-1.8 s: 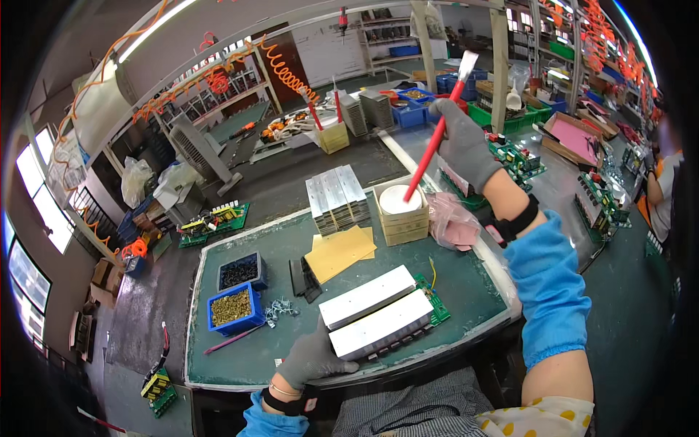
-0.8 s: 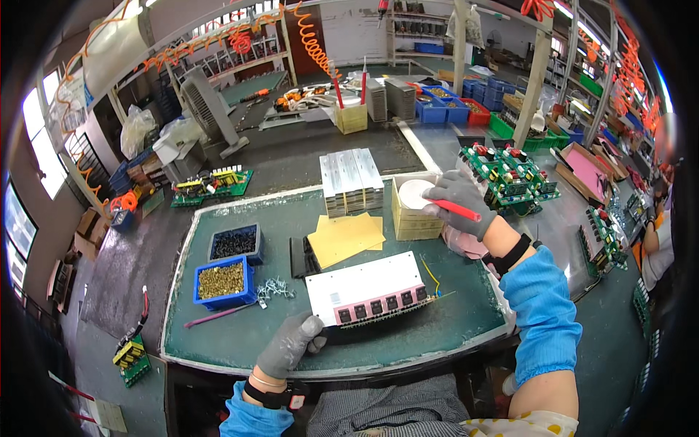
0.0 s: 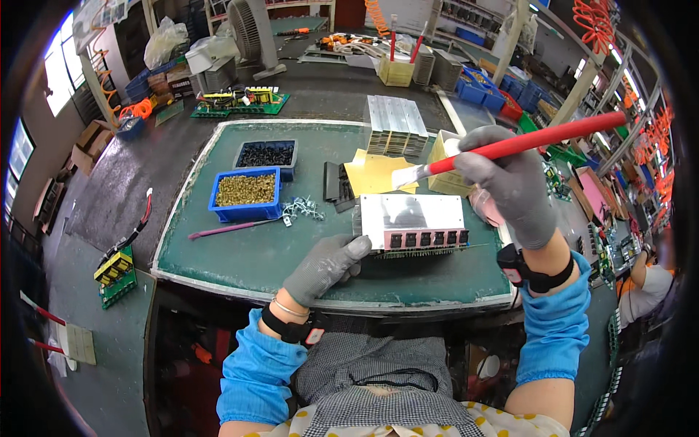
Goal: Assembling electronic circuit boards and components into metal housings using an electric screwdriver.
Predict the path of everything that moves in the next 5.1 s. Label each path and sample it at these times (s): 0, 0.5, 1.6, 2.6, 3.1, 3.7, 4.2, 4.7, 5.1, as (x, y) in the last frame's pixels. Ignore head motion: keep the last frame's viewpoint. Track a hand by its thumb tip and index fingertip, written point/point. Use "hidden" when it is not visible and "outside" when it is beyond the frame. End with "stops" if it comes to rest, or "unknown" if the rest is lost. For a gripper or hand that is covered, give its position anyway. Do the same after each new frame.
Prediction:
red-handled brush: (497, 150) (476, 157) (510, 172) (522, 168) (489, 171) (561, 156) (477, 156) (506, 183) (531, 185)
circuit board with two aluminium heat sinks: (414, 225) (414, 226) (413, 227) (413, 226) (414, 230) (415, 264) (419, 250) (423, 249) (431, 270)
left hand: (366, 235)/(366, 258) (367, 237)/(364, 259) (364, 237)/(359, 259) (366, 239)/(361, 257) (368, 244)/(361, 259) (372, 306)/(365, 241) (374, 302)/(356, 233) (381, 292)/(368, 221) (361, 277)/(374, 234)
right hand: (464, 161)/(464, 152) (422, 184)/(430, 178) (462, 183)/(464, 178) (486, 188)/(490, 186) (428, 193)/(432, 187) (532, 151)/(532, 153) (467, 161)/(468, 156) (488, 171)/(487, 157) (522, 180)/(511, 182)

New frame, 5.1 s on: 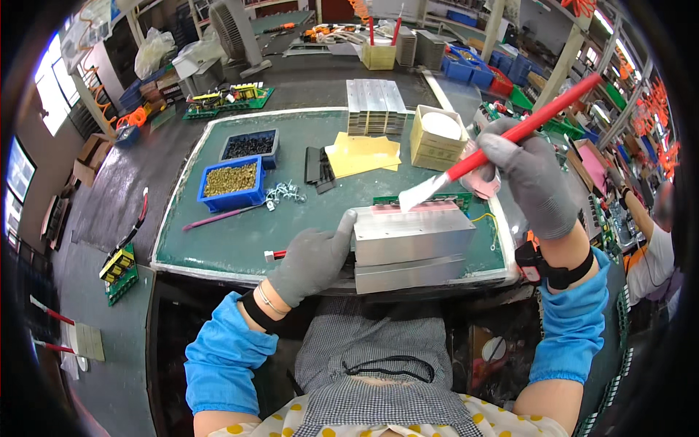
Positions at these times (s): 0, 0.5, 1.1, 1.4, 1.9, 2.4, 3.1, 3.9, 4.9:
red-handled brush: (500, 143) (449, 136) (498, 140) (515, 147) (448, 143) (509, 146) (468, 147) (565, 118) (458, 90)
circuit board with two aluminium heat sinks: (413, 245) (414, 251) (414, 250) (414, 249) (414, 250) (414, 249) (413, 249) (387, 225) (389, 230)
left hand: (343, 256)/(350, 211) (344, 256)/(356, 221) (340, 256)/(352, 221) (338, 257)/(350, 219) (339, 257)/(353, 219) (342, 260)/(350, 220) (343, 262)/(350, 220) (344, 269)/(338, 202) (348, 275)/(342, 208)
right hand: (487, 137)/(480, 143) (416, 162)/(427, 175) (477, 168)/(481, 174) (496, 168)/(500, 174) (416, 165)/(424, 182) (488, 173)/(493, 178) (438, 177)/(442, 187) (536, 102)/(529, 88) (487, 196)/(484, 188)

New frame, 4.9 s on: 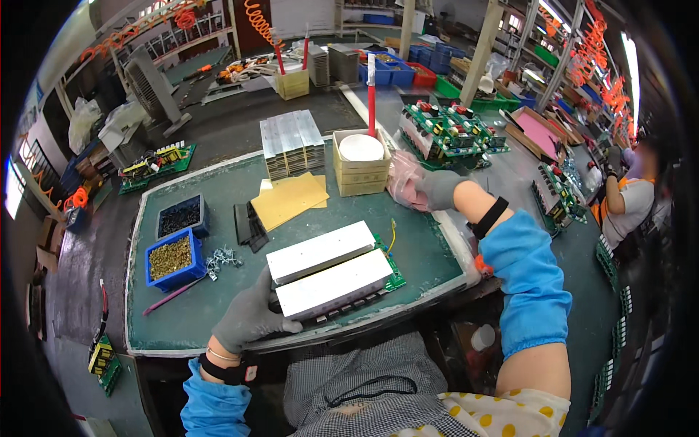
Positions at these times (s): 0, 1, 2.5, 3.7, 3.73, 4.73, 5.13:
circuit board with two aluminium heat sinks: (330, 273) (307, 289) (330, 270) (330, 270) stops
pink thermal pad strip: hidden (374, 311) (343, 299) stops
left hand: (302, 328)/(279, 263) (385, 341)/(371, 281) (313, 307)/(287, 317) (312, 306)/(278, 303) (312, 305)/(278, 303) (292, 318)/(256, 298) (240, 316)/(211, 304)
right hand: (429, 203)/(424, 195) (412, 298)/(375, 270) (372, 279)/(397, 249) (369, 284)/(402, 244) (366, 287)/(406, 245) (452, 221)/(459, 202) (421, 184)/(421, 176)

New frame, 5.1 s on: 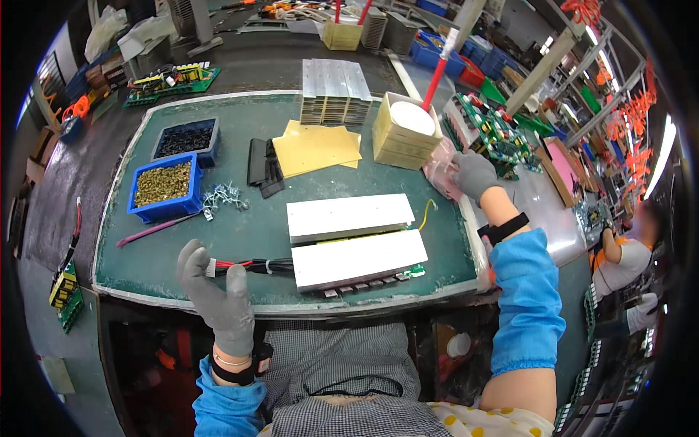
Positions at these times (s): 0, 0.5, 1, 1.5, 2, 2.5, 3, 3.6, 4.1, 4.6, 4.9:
pink thermal pad strip: hidden (479, 169) (420, 173) (337, 181) (341, 191) (343, 204) hidden hidden hidden hidden hidden
left hand: (232, 271)/(201, 249) (233, 266)/(206, 245) (387, 276)/(378, 212) (292, 194)/(294, 186) (293, 194)/(302, 186) (293, 208)/(303, 203) (283, 198)/(302, 182) (319, 235)/(316, 201) (322, 238)/(317, 204) (327, 241)/(318, 200) (277, 212)/(268, 178)
right hand: (454, 175)/(455, 167) (495, 172)/(492, 161) (395, 244)/(338, 170) (389, 176)/(365, 133) (387, 185)/(376, 180) (387, 195)/(375, 197) (408, 194)/(388, 160) (395, 229)/(379, 166) (395, 229)/(381, 171) (373, 231)/(351, 171) (398, 227)/(382, 165)

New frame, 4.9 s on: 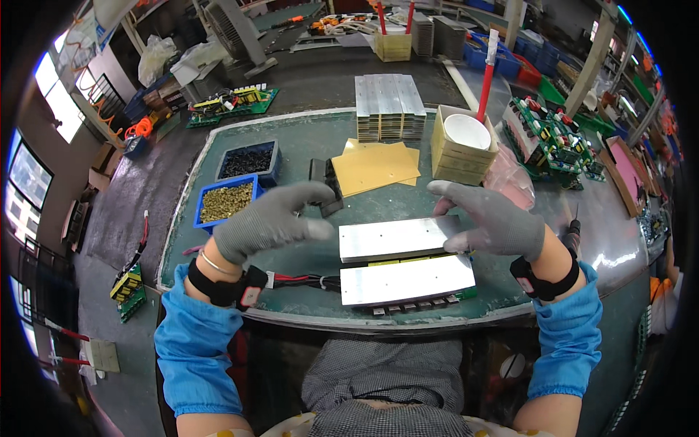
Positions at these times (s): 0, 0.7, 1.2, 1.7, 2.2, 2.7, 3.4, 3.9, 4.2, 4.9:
yellow insulating sheet with holes: (375, 169) (375, 169) (385, 170) (399, 166) (387, 183) (389, 138) (411, 246) (409, 256) stops
yellow insulating sheet with holes: hidden hidden hidden (395, 155) (371, 164) (384, 195) stops
left hand: (330, 233)/(325, 199) (348, 203)/(342, 158) (349, 169)/(351, 147) (351, 153)/(355, 149) (337, 162)/(332, 147) (334, 148)/(334, 130) (361, 232)/(333, 238) (349, 249)/(332, 219) (352, 251)/(337, 226) (352, 256)/(342, 235)
right hand: (450, 248)/(434, 185) (459, 221)/(448, 174) (466, 224)/(456, 185) (450, 191)/(452, 160) (444, 190)/(447, 162) (475, 159)/(478, 130) (469, 247)/(473, 208) (468, 260)/(465, 242) (467, 260)/(465, 247) (472, 258)/(469, 250)

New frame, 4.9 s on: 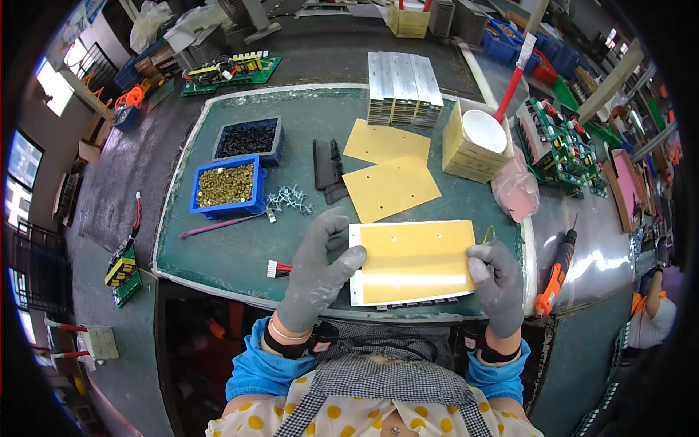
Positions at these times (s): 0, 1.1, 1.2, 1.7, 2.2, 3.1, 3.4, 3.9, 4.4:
left hand: (359, 251)/(348, 225) (343, 241)/(331, 212) (315, 233)/(302, 201) (272, 145)/(274, 131) (261, 131)/(260, 130) (204, 107)/(209, 106) (190, 138)/(197, 133) (236, 258)/(242, 257) (298, 321)/(317, 324)
right hand: (475, 262)/(473, 254) (475, 261)/(472, 254) (474, 264)/(473, 252) (498, 290)/(505, 267) (499, 302)/(504, 281) (363, 428)/(349, 407) outside/(319, 424) (350, 402)/(357, 393) (340, 338)/(326, 317)

